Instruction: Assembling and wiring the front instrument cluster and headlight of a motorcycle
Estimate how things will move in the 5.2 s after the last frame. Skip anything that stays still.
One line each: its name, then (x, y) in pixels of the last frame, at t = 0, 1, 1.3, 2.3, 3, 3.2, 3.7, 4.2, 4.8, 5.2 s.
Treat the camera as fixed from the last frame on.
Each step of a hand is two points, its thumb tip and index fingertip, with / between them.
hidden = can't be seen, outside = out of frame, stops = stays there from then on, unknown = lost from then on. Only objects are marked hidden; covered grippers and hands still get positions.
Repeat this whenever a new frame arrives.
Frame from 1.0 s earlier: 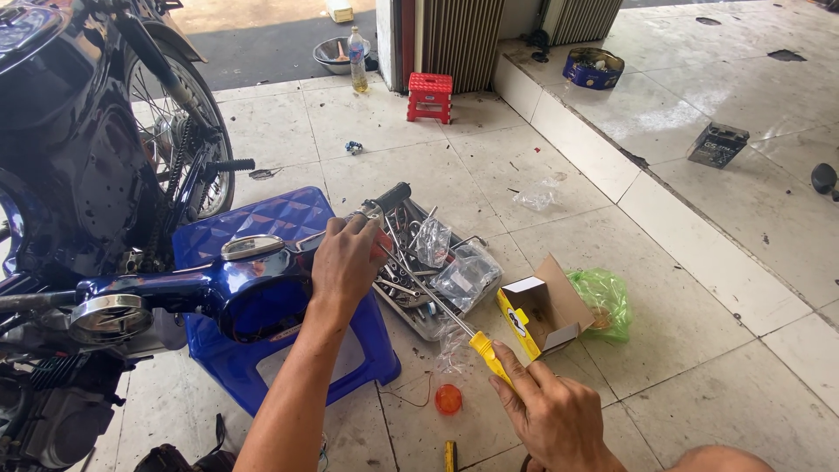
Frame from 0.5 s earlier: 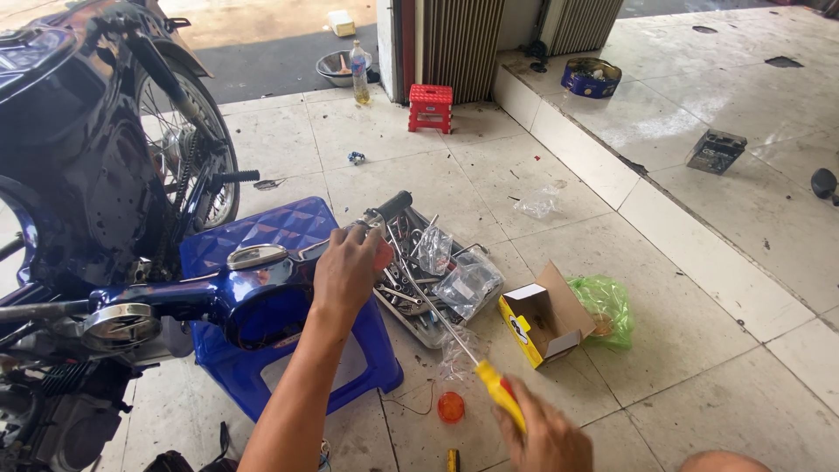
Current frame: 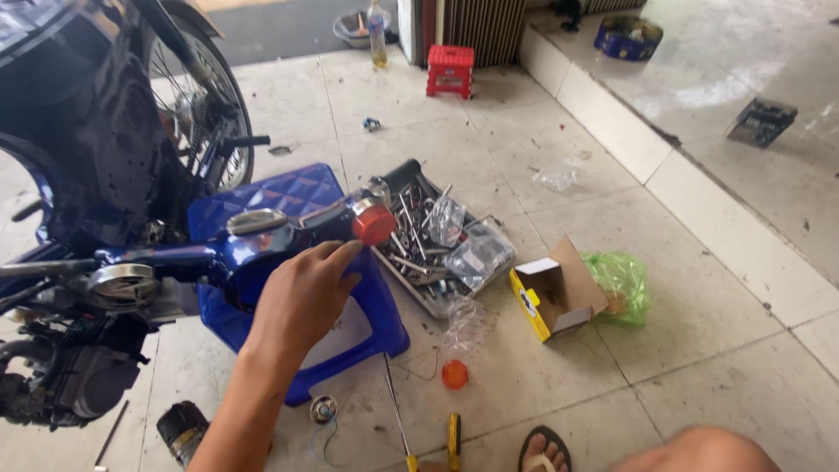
yellow cardboard box: (556, 294) (556, 294) (556, 294) (525, 310) (511, 336) (509, 339) (517, 337) (529, 338) (535, 348) (537, 344)
clear plastic bag with red print: (463, 324) (463, 324) (487, 302) (496, 176) stops
left hand: (353, 281)/(362, 247) (329, 344)/(329, 315) (323, 352)/(320, 326) (347, 346)/(346, 325) (360, 332)/(365, 314) stops
right hand: (424, 467)/(427, 459) (430, 389)/(434, 373) (498, 336)/(504, 335) (514, 294)/(508, 290) (495, 368)/(498, 359) (503, 348)/(506, 347) (518, 362)/(516, 362) (520, 341)/(518, 330) (501, 370)/(507, 359) (501, 357)/(513, 352)

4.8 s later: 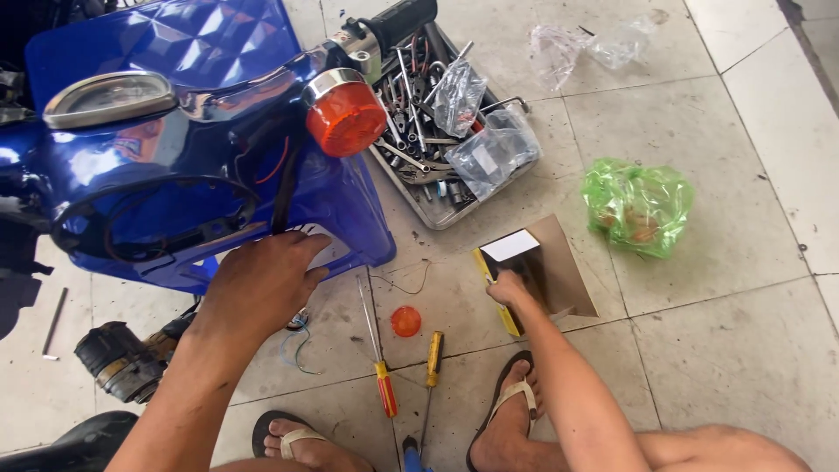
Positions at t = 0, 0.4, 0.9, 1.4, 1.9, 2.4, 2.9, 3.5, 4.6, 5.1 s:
screwdriver with yellow and black handle: (431, 376) (431, 376) (431, 376) (431, 376) (478, 306) (485, 286) stops
yellow cardboard box: (531, 274) (535, 272) (610, 306) (611, 301) (611, 301) (611, 301) (606, 307) (571, 311) (596, 299) (596, 299)
small metal screw: hidden hidden hidden (422, 335) (486, 320) (551, 306) (618, 291) hidden (543, 243) (543, 229)
left hand: (318, 275)/(327, 249) (317, 273)/(324, 247) (321, 276)/(328, 245) (314, 290)/(320, 255) (311, 291)/(320, 255) (338, 289)/(342, 249) (542, 359)/(567, 334) (522, 342)/(527, 338) (487, 229)/(487, 206) (492, 227)/(486, 210)
right hand: (487, 290)/(496, 278) (490, 280)/(504, 272) (566, 269)/(586, 275) (442, 350)/(427, 353) (485, 306)/(475, 296) (474, 333)/(479, 333) (629, 297)/(629, 290) (607, 311)/(608, 304) (558, 247)/(555, 248) (560, 235)/(555, 238)

